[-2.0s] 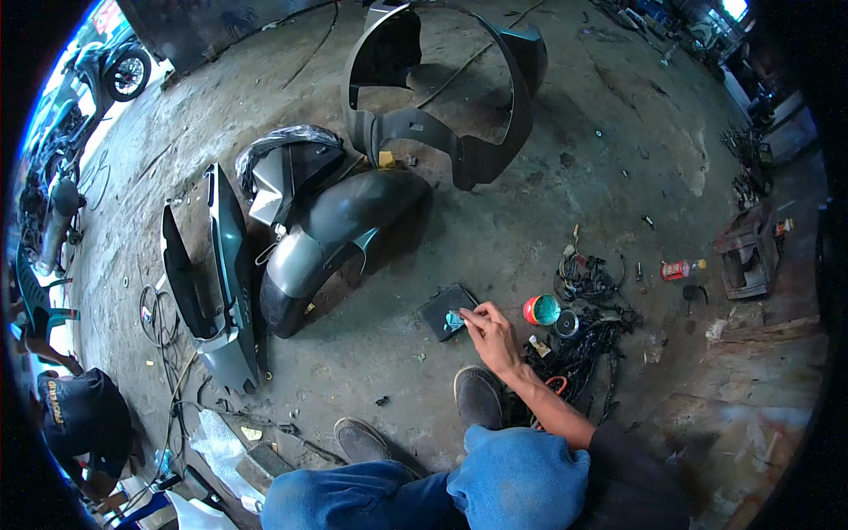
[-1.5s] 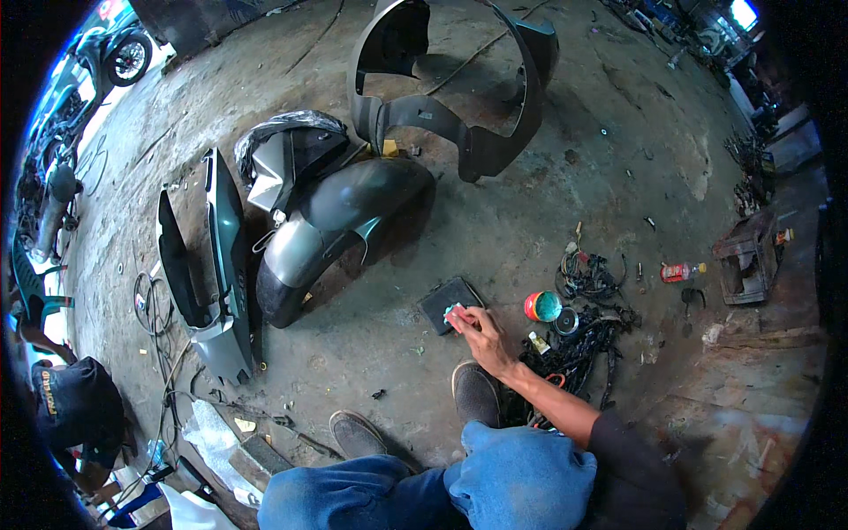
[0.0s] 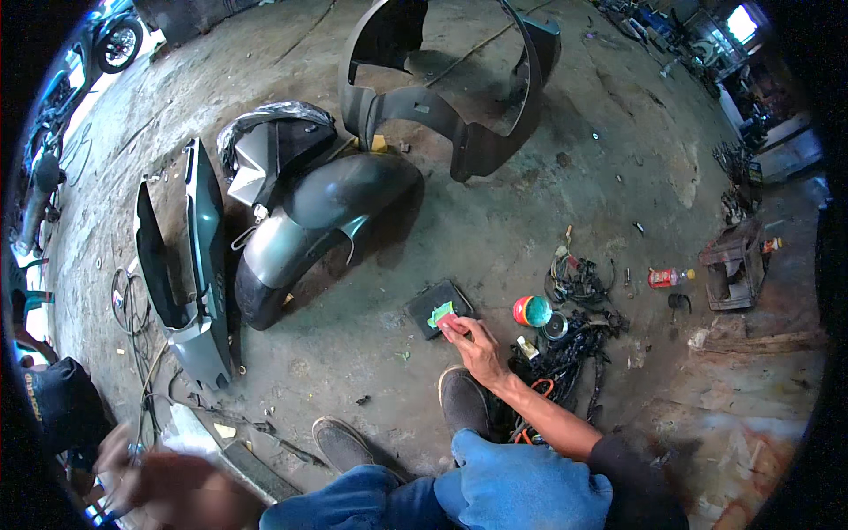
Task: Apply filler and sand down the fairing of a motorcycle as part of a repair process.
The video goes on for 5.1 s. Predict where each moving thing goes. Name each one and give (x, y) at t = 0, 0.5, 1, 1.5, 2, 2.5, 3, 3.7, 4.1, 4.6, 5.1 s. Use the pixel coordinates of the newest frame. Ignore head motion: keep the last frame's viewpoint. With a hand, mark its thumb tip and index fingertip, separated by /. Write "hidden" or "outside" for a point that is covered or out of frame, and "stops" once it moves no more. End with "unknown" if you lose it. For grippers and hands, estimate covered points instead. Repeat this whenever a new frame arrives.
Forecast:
red plastic filler spreader: (447, 321) (444, 319) (439, 316) (442, 324) (453, 308) (449, 327) (445, 318) (438, 306) (435, 314) (440, 321) (462, 309)
right hand: (456, 340)/(444, 326) (445, 339)/(437, 323) (447, 336)/(437, 321) (446, 341)/(433, 327) (458, 304)/(458, 301) (462, 345)/(447, 330) (452, 330)/(445, 316) (446, 315)/(440, 302) (444, 334)/(430, 317) (442, 336)/(431, 320) (462, 308)/(461, 304)

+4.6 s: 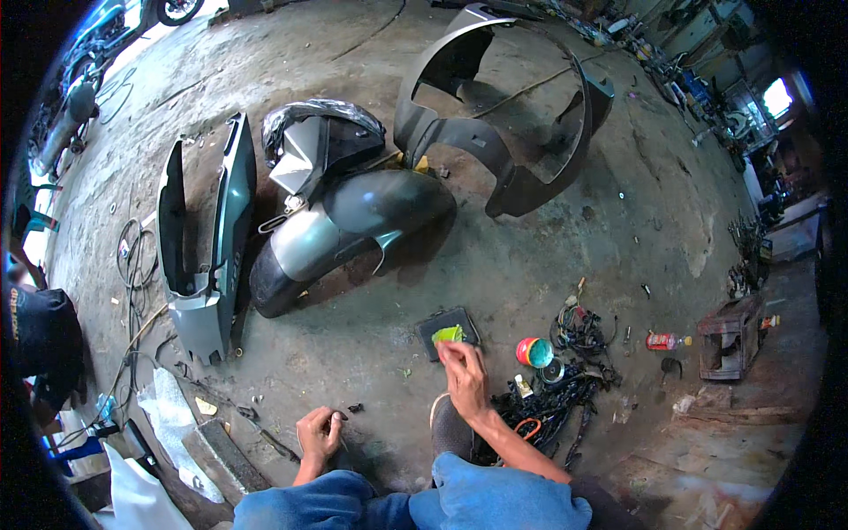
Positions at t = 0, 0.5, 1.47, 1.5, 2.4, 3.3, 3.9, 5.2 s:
red plastic filler spreader: (447, 346) (469, 338) (450, 356) (453, 355) (452, 336) (474, 336) (458, 325) (455, 338)
left hand: (337, 416)/(337, 419) (337, 415)/(338, 419) (335, 421)/(336, 423) (335, 419)/(337, 421) (341, 419)/(339, 422) (339, 416)/(337, 419) (341, 421)/(338, 424) (312, 288)/(281, 222)
right hand: (446, 360)/(439, 343) (469, 337)/(469, 333) (454, 365)/(447, 350) (457, 365)/(449, 350) (457, 335)/(455, 330) (480, 337)/(478, 330) (459, 341)/(456, 327) (457, 348)/(453, 335)

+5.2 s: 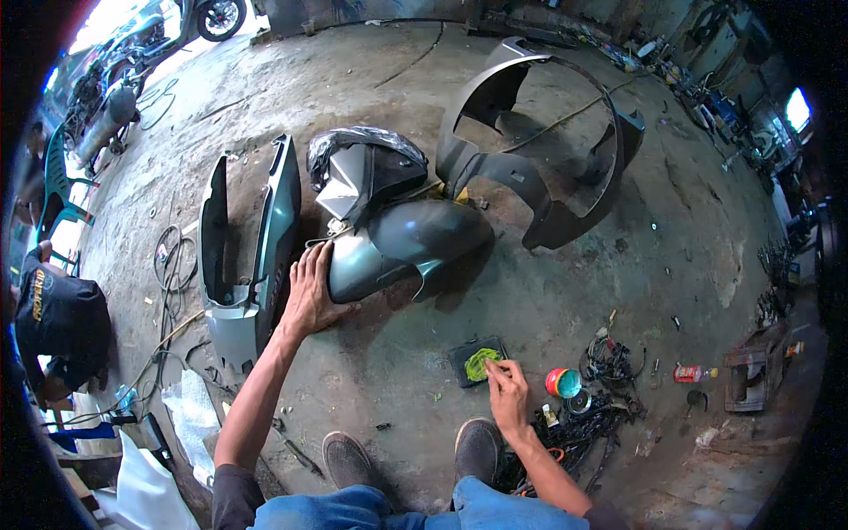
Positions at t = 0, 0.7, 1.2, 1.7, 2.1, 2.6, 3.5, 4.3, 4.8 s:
gray motorcycle front fender: (395, 246) (380, 318) (352, 355) (349, 355) (357, 355) (357, 355) (358, 353) (366, 332) (356, 338)
left hand: (353, 308)/(327, 242) (319, 389)/(296, 331) (304, 423)/(270, 382) (277, 371)/(263, 346) (387, 360)/(377, 322) (425, 349)/(420, 319) (314, 423)/(282, 367) (323, 402)/(289, 334) (313, 420)/(265, 352)
right hand: (490, 375)/(487, 363) (491, 378)/(488, 366) (488, 383)/(485, 369) (486, 384)/(484, 368) (482, 384)/(480, 367) (483, 382)/(481, 366) (487, 385)/(484, 368) (497, 368)/(493, 350) (499, 400)/(484, 379)

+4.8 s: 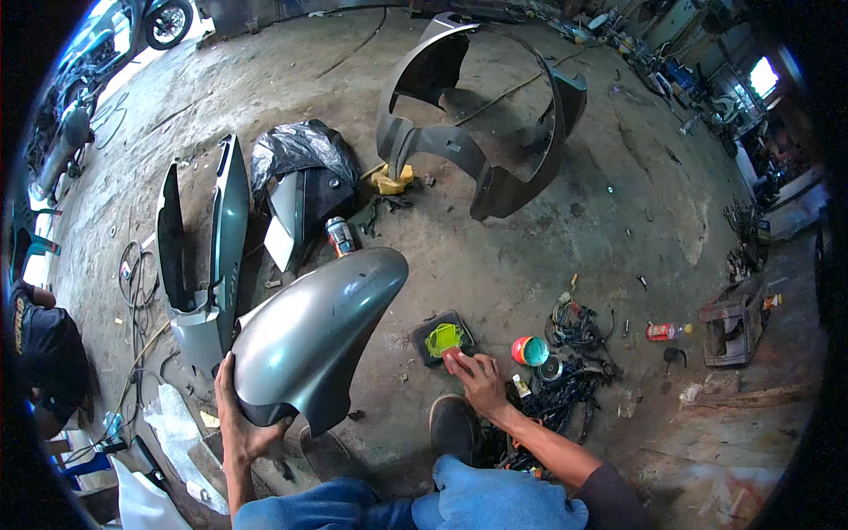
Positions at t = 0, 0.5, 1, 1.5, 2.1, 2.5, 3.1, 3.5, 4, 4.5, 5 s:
red plastic filler spreader: (452, 356) (454, 344) (456, 353) (418, 301) (416, 317) (469, 272) (516, 267) (459, 344) (454, 352) (450, 382) (449, 348)
gray motorcycle front fender: (313, 329) (301, 321) (307, 329) (334, 349) (332, 355) (316, 341) (277, 336) (325, 385) (332, 385) stops
left hand: (283, 417)/(226, 354) (272, 413)/(208, 347) (283, 419)/(219, 355) (292, 436)/(238, 361) (290, 447)/(230, 372) (270, 447)/(199, 361) (195, 458)/(127, 318) (257, 489)/(198, 381) (261, 484)/(201, 386) (262, 486)/(196, 385) (263, 491)/(198, 389)
right hand: (467, 376)/(449, 356) (461, 358)/(455, 337) (466, 366)/(457, 351) (434, 307)/(420, 293) (443, 334)/(415, 316) (493, 289)/(476, 266) (552, 271)/(513, 254) (487, 369)/(474, 331) (472, 375)/(457, 342) (467, 407)/(449, 379) (470, 374)/(453, 342)

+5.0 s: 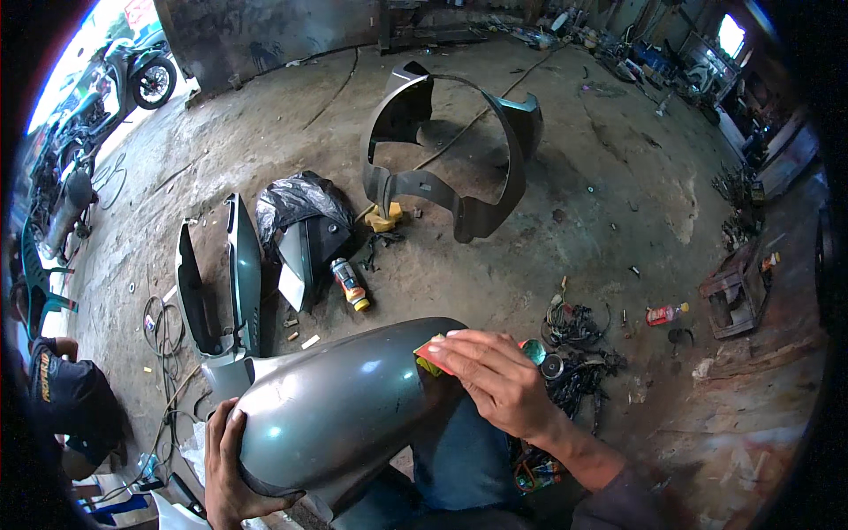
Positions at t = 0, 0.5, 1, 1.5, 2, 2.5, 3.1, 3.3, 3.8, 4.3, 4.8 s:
red plastic filler spreader: (433, 354) (461, 389) (448, 366) (464, 377) (439, 377) (460, 383) (434, 379) (441, 384) (412, 372) (430, 384) (449, 366)
gray motorcycle front fender: (348, 403) (354, 401) (357, 406) (368, 416) (369, 418) (370, 417) (362, 419) stops
left hand: (297, 497)/(237, 411) (295, 496)/(235, 410) (313, 497)/(249, 432) (341, 509)/(277, 473) (347, 505)/(283, 490) (359, 514)/(288, 489) (356, 515)/(286, 495) (354, 514)/(285, 493) (354, 518)/(279, 492) (358, 518)/(286, 498) (355, 520)/(282, 499)
right hand: (455, 374)/(434, 348) (474, 404)/(462, 384) (452, 395)/(451, 359) (473, 406)/(462, 376) (452, 408)/(432, 379) (466, 412)/(451, 383) (447, 405)/(424, 377) (453, 412)/(433, 385) (425, 404)/(398, 378) (436, 416)/(415, 390) (451, 396)/(437, 369)

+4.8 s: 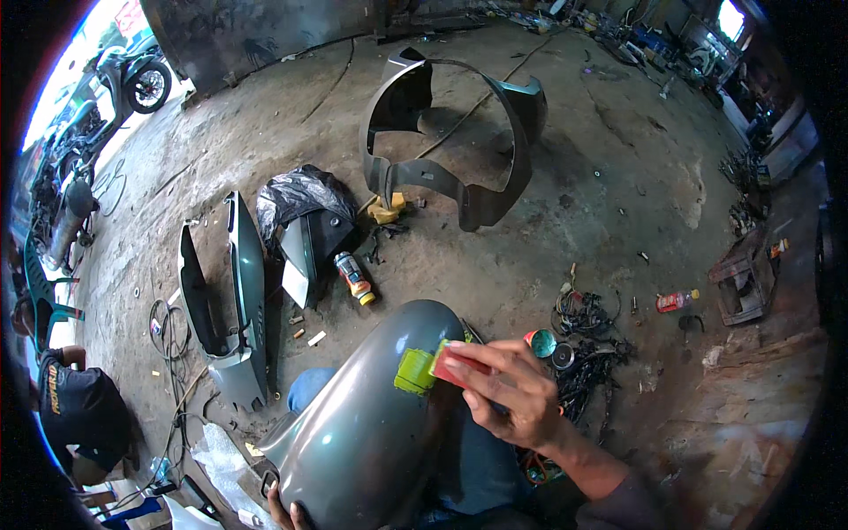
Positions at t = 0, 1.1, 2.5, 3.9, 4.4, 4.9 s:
red plastic filler spreader: (457, 364) (471, 373) (424, 373) (450, 381) (423, 371) (454, 392)
gray motorcycle front fender: (370, 419) (371, 420) (387, 426) (372, 425) stops
right hand: (460, 395)/(445, 368) (479, 397)/(463, 374) (445, 395)/(416, 379) (457, 410)/(437, 391) (439, 395)/(414, 379) (470, 410)/(446, 402)

